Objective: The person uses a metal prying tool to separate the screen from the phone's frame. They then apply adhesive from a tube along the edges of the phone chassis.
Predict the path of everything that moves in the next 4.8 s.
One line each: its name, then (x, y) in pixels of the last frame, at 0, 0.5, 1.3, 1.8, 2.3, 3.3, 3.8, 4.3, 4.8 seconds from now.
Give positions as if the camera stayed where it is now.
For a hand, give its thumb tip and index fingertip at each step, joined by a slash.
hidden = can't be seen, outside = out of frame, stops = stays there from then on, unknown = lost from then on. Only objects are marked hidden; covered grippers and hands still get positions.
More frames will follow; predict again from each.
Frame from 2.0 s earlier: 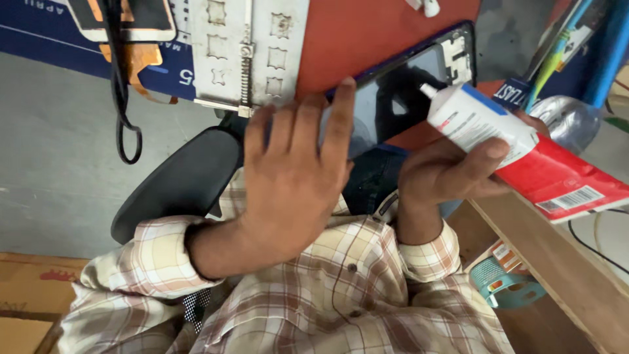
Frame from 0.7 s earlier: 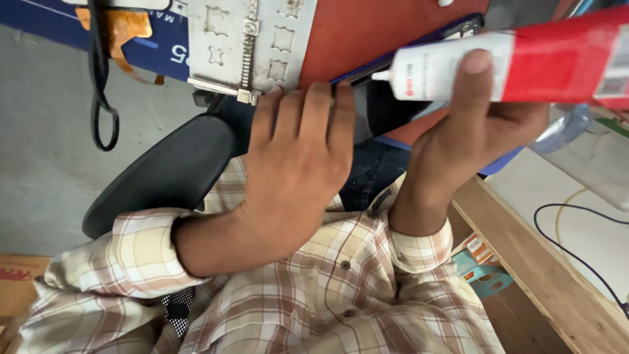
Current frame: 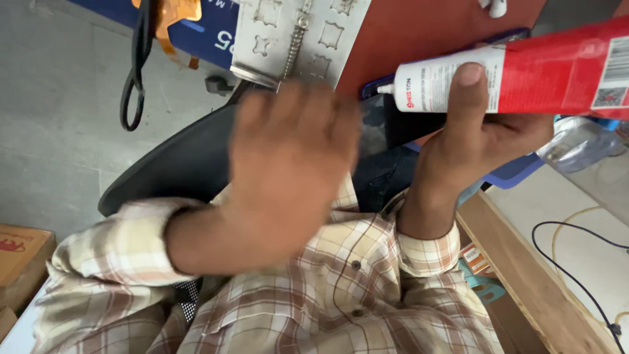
red and white adhesive tube: (511, 77) (497, 80) (488, 81) (481, 84) (491, 85) (496, 87) (513, 102) (504, 126) (483, 153)
black phone screen: (413, 120) (405, 122) (401, 121) (401, 122) (400, 117) (402, 116) (406, 114) (398, 122) (391, 117)
left hand: (351, 131)/(343, 105) (351, 121)/(332, 98) (350, 125)/(327, 111) (349, 123)/(329, 108) (350, 123)/(330, 110) (356, 127)/(330, 111) (360, 127)/(336, 111) stops
right hand: (472, 69)/(489, 66) (462, 74)/(480, 69) (451, 76)/(467, 75) (447, 78)/(471, 76) (461, 74)/(482, 73) (469, 78)/(488, 76) (480, 85)/(511, 79) (468, 110)/(506, 96) (448, 137)/(486, 120)

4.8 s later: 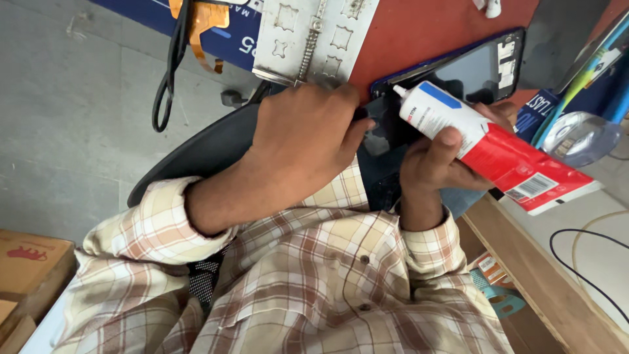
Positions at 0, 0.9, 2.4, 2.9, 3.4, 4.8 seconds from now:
red and white adhesive tube: (488, 148) (505, 141) (499, 138) (508, 138) (501, 137) (534, 125)
black phone screen: (398, 114) (405, 111) (405, 113) (410, 109) (405, 111) (424, 108)
left hand: (368, 123)/(347, 111) (362, 126)/(345, 113) (368, 124)/(343, 114) (369, 125)/(345, 113) (367, 127)/(345, 113) (369, 106)/(349, 100)
right hand: (454, 132)/(491, 117) (470, 128)/(510, 117) (464, 123)/(505, 114) (476, 120)/(504, 108) (473, 120)/(504, 110) (507, 106)/(525, 91)

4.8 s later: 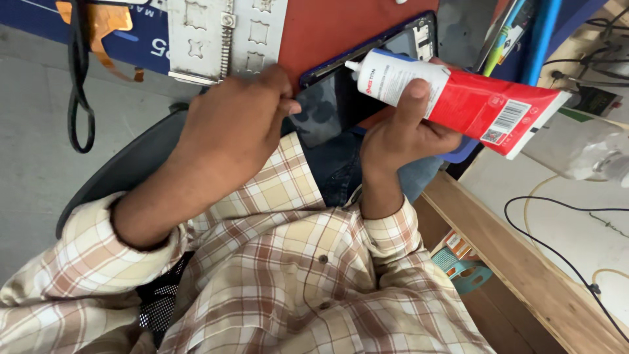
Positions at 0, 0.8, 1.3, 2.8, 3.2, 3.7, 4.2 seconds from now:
red and white adhesive tube: (452, 98) (453, 93) (461, 87) (476, 84) (481, 85) (461, 88) (462, 82)
right hand: (424, 84)/(441, 69) (417, 73)/(438, 60) (427, 68)/(449, 56) (445, 62)/(456, 56) (451, 63)/(459, 58) (425, 68)/(442, 59) (435, 62)/(449, 58)

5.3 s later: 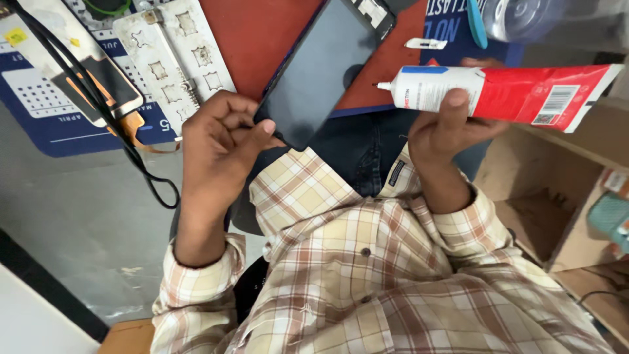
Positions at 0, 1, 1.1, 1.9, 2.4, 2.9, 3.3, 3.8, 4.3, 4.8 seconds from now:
red and white adhesive tube: (494, 94) (426, 109) (424, 109) (429, 103) (435, 102) (425, 107) (474, 98) (495, 90) (488, 95) (484, 99)
black phone screen: (317, 74) (314, 93) (315, 93) (316, 101) (313, 102) (308, 102) (313, 93) (319, 93) stops
blue phone chassis: (366, 18) hidden hidden hidden hidden hidden hidden (367, 36) (363, 31) (367, 31)
left hand: (271, 124)/(265, 115) (271, 109)/(277, 83) (272, 108)/(278, 83) (273, 106)/(276, 85) (272, 106)/(274, 85) (266, 107)/(270, 90) (264, 115)/(269, 94) (261, 123)/(270, 102) stops
right hand: (459, 98)/(495, 69) (392, 115)/(413, 90) (390, 114)/(414, 90) (403, 110)/(447, 86) (406, 108)/(459, 85) (402, 108)/(441, 88) (448, 95)/(480, 71) (465, 88)/(485, 65) (462, 86)/(486, 67) (458, 89)/(490, 71)

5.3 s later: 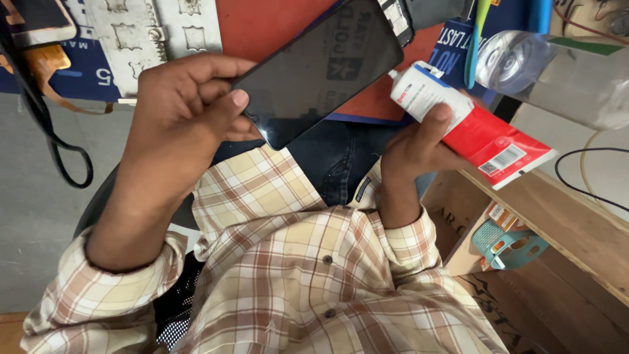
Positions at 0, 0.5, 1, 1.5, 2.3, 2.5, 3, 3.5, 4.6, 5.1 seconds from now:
red and white adhesive tube: (468, 124) (468, 124) (461, 131) (455, 133) (453, 133) (449, 133) (443, 135) (443, 135) (431, 139) (435, 139)
right hand: (444, 108)/(474, 100) (441, 109)/(477, 105) (437, 115)/(474, 111) (431, 117)/(468, 111) (423, 118)/(461, 110) (422, 120)/(462, 113) (417, 121)/(453, 113) (412, 123)/(451, 116) (401, 126)/(442, 115) (404, 128)/(444, 120)

